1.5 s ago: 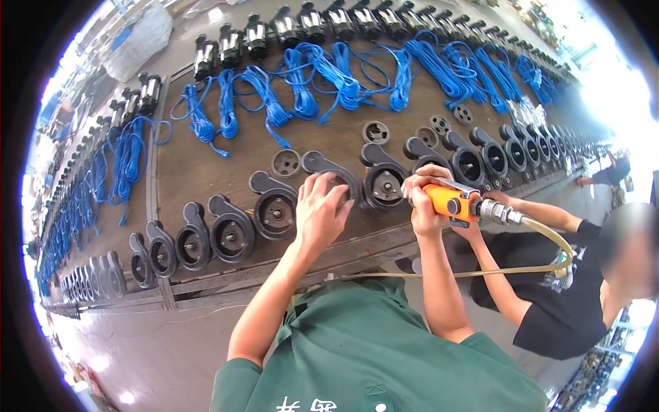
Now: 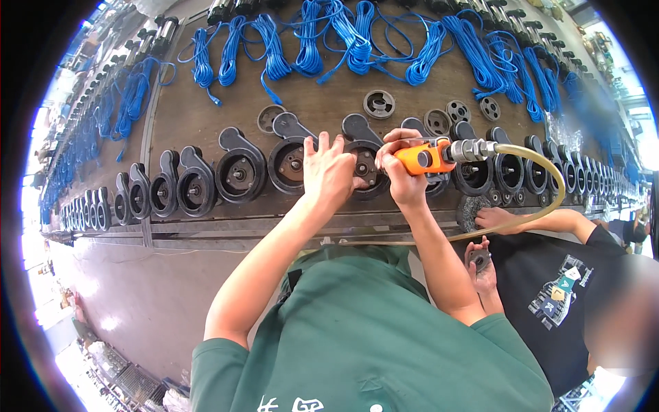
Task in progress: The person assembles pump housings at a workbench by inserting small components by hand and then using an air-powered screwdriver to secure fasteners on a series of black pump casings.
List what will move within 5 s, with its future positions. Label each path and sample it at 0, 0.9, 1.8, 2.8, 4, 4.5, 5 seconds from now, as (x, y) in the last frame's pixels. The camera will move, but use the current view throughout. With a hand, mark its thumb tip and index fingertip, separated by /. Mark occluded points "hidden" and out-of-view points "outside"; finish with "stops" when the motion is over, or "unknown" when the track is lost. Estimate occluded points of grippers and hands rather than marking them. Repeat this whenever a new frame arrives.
orange pneumatic screwdriver: (425, 158) (421, 128) (433, 130) (411, 122) (432, 146) (433, 159) (426, 169)
right hand: (385, 154)/(389, 138) (379, 130)/(385, 116) (392, 129)/(394, 114) (370, 130)/(381, 110) (391, 145)/(391, 127) (392, 159)/(395, 144) (384, 168)/(387, 149)

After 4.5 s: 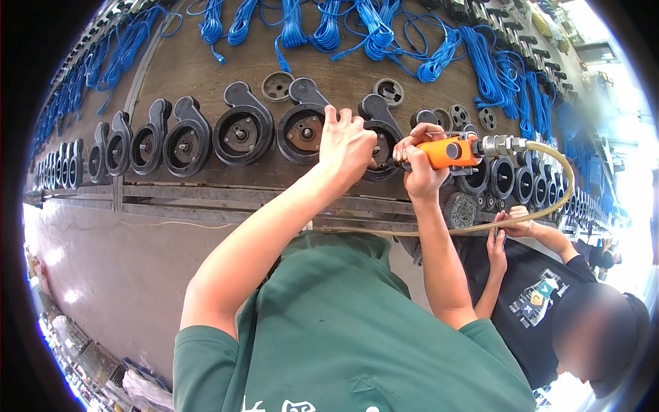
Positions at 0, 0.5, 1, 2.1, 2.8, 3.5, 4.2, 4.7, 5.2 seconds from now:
orange pneumatic screwdriver: (449, 152) (441, 161) (452, 128) (438, 117) (429, 126) (407, 131) (452, 160) (444, 168) (470, 208)
left hand: (370, 164)/(359, 146) (371, 163)/(359, 147) (361, 187)/(351, 184) (366, 158)/(350, 150) (367, 160)/(349, 148) (367, 159)/(357, 143) (366, 157)/(354, 149) (364, 159)/(349, 147) (359, 163)/(356, 163)
right hand: (410, 145)/(415, 131) (401, 152)/(406, 134) (413, 118)/(419, 102) (399, 120)/(402, 106) (386, 126)/(387, 107) (365, 134)/(371, 121) (413, 152)/(417, 135) (403, 158)/(410, 144) (425, 174)/(440, 158)

